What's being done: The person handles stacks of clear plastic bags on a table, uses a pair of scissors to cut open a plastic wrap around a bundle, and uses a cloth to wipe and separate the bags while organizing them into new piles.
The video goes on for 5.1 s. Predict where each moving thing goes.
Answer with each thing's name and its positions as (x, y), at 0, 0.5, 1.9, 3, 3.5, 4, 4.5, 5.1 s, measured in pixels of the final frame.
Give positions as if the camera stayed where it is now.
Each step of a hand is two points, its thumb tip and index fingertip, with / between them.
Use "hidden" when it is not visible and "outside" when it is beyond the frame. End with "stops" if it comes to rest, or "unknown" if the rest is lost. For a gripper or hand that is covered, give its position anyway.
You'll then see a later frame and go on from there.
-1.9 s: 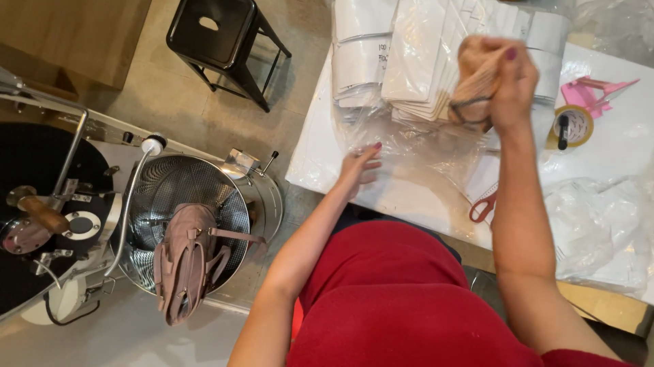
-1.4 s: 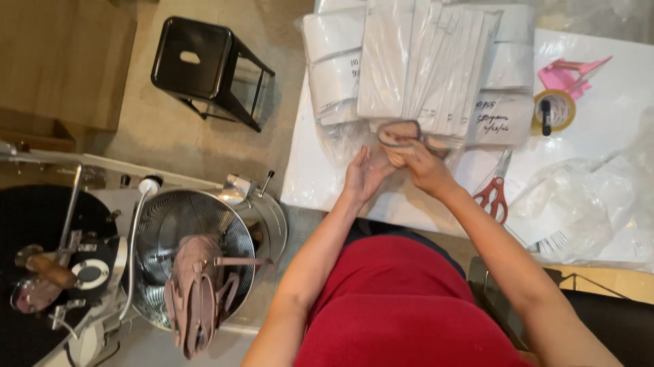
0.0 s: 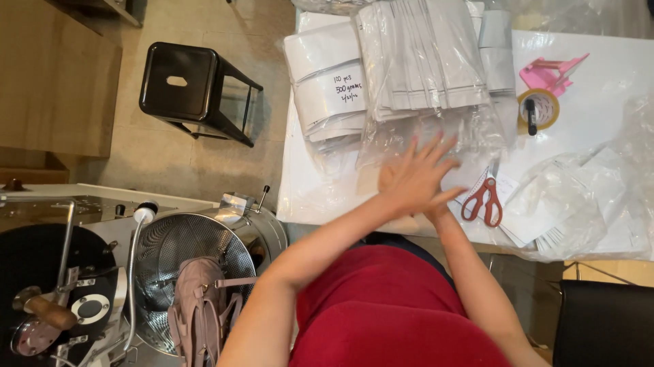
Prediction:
peach cloth with gray trim: (388, 177) (474, 109) (445, 170) (440, 186) stops
plastic-wrapped bundle of white bags: (421, 59) (419, 68) (424, 75) (422, 64) (409, 76) (410, 88) (416, 96) (448, 109)
left hand: (464, 189)/(457, 166) (387, 147)/(385, 153) (359, 156)/(366, 159) (347, 160)/(342, 156) (360, 164)/(365, 159) (360, 176)/(360, 168) (311, 56)/(317, 59) outside
right hand: (429, 180)/(435, 160) (448, 148)/(457, 120) (435, 180)/(431, 171) (442, 144)/(462, 142) (409, 116)/(440, 97) (412, 124)/(445, 106) (374, 24)/(382, 13) outside

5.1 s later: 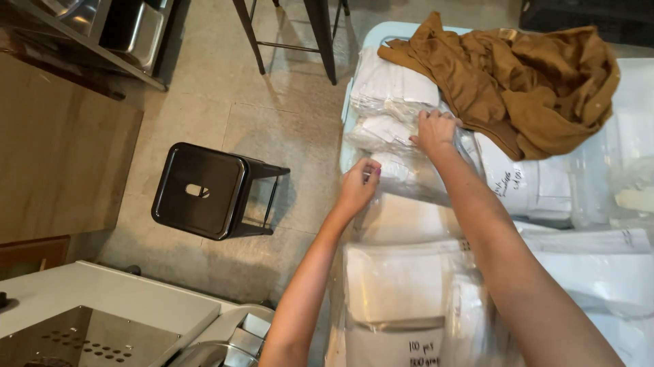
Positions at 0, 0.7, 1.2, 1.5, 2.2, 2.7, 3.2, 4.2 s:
plastic-wrapped bundle of white bags: (393, 135) (393, 103) (431, 263) outside outside outside outside (460, 364)
left hand: (377, 169)/(377, 167) (365, 90)/(376, 121) (380, 256)/(390, 228) outside outside outside outside outside
right hand: (411, 137)/(427, 117) (434, 102)/(427, 115) outside outside outside outside outside outside

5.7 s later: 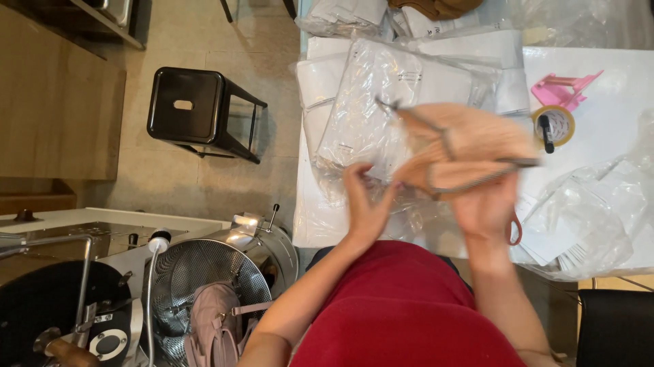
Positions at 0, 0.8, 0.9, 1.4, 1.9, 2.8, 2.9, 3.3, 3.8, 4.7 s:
peach cloth with gray trim: (462, 149) (437, 182) (435, 175) (485, 133) (463, 81) (489, 63) (492, 78) (425, 124) (411, 163) (428, 74)
plastic-wrapped bundle of white bags: (380, 112) (401, 113) (400, 116) (384, 120) (371, 129) (412, 114) (406, 115) (386, 124) (388, 116) (389, 124)
left hand: (400, 182)/(369, 163) (421, 164)/(406, 169) (411, 162)/(397, 165) (394, 169)/(375, 163) (373, 180)/(366, 172) (354, 110)/(369, 106) (350, 112)/(365, 110) (345, 131)/(357, 103) (374, 124)/(362, 93) (379, 127)/(380, 96)
right hand: (520, 151)/(496, 136) (450, 155)/(463, 149) (437, 156)/(444, 151) (492, 149)/(478, 139) (418, 96)/(428, 73) (533, 71)/(494, 57) (538, 78)/(497, 56) (409, 139)/(414, 98) (387, 176)/(394, 166) (412, 50)/(414, 38)

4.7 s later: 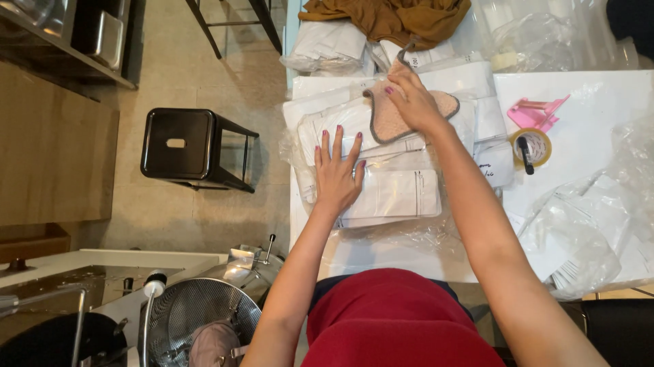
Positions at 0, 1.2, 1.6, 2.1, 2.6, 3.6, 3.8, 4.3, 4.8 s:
peach cloth with gray trim: (404, 110) (378, 121) (405, 122) (424, 189) (424, 182) (432, 228) (432, 234) (431, 196) (425, 125)
left hand: (362, 162)/(360, 135) (367, 175)/(362, 150) (369, 169)/(362, 140) (371, 170)/(362, 141) (371, 167)/(359, 137) (372, 169)/(361, 139) stops
right hand: (386, 90)/(388, 79) (348, 136)/(331, 116) (388, 108)/(401, 82) (404, 200)/(437, 175) (425, 168)/(440, 168) (437, 221)/(435, 232) (437, 229)/(437, 238) (389, 202)/(398, 176) (379, 128)/(383, 96)

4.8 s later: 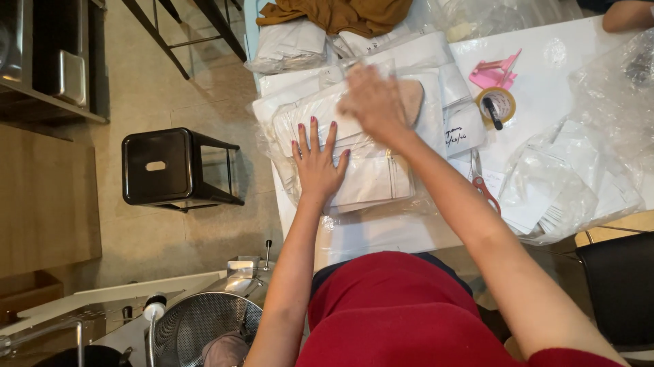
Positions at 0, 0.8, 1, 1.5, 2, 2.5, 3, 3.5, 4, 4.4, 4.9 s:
peach cloth with gray trim: (388, 97) (371, 123) (388, 138) (382, 174) (400, 143) (399, 135) (412, 79) (386, 138) (403, 121) (384, 193) (358, 223)
plastic-wrapped bundle of white bags: (345, 141) (346, 141) (342, 141) (344, 140) (344, 137) (345, 134) (355, 113) (353, 111) (367, 109) (360, 111) (360, 111)
left hand: (347, 152)/(334, 125) (325, 149)/(300, 122) (335, 150)/(317, 125) (332, 151)/(320, 127) (289, 193)/(279, 159) (295, 176)/(282, 137) (331, 180)/(332, 160) (331, 192)/(321, 188) (322, 202)/(323, 198) (324, 208)/(355, 220) (295, 218)/(298, 210)
right hand: (346, 108)/(344, 76) (332, 151)/(327, 120) (348, 169)/(352, 130) (368, 189)/(351, 179) (396, 156)/(374, 153) (407, 170)/(384, 139) (429, 109)/(397, 84) (349, 156)/(346, 138) (385, 149)/(382, 129) (376, 212)/(367, 206) (376, 216)/(366, 216)

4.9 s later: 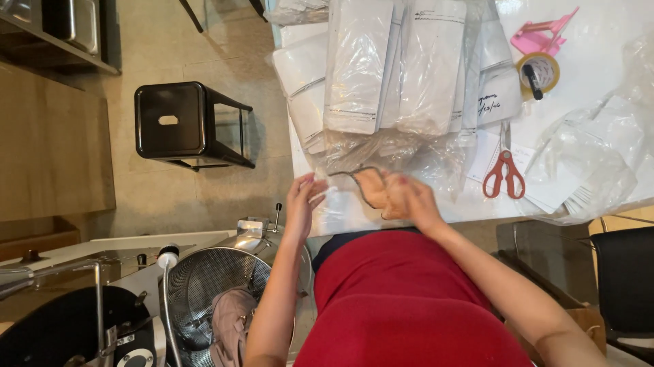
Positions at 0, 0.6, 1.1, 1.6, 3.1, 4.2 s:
peach cloth with gray trim: (380, 191) (340, 180) (412, 201) (417, 210) (449, 188) (459, 193)
plastic-wrapped bundle of white bags: (395, 67) (396, 80) (394, 83) (392, 81) (393, 67) (397, 71)
left hand: (315, 181)/(318, 173) (333, 179)/(331, 168) (333, 162)/(315, 156) (390, 190)/(392, 191) (415, 132)/(417, 133) (410, 139)/(411, 134)
right hand: (400, 185)/(390, 184) (339, 165)/(337, 157) (395, 182)/(404, 173) (437, 181)/(425, 180) (447, 205)/(445, 189) (511, 187)/(509, 185)

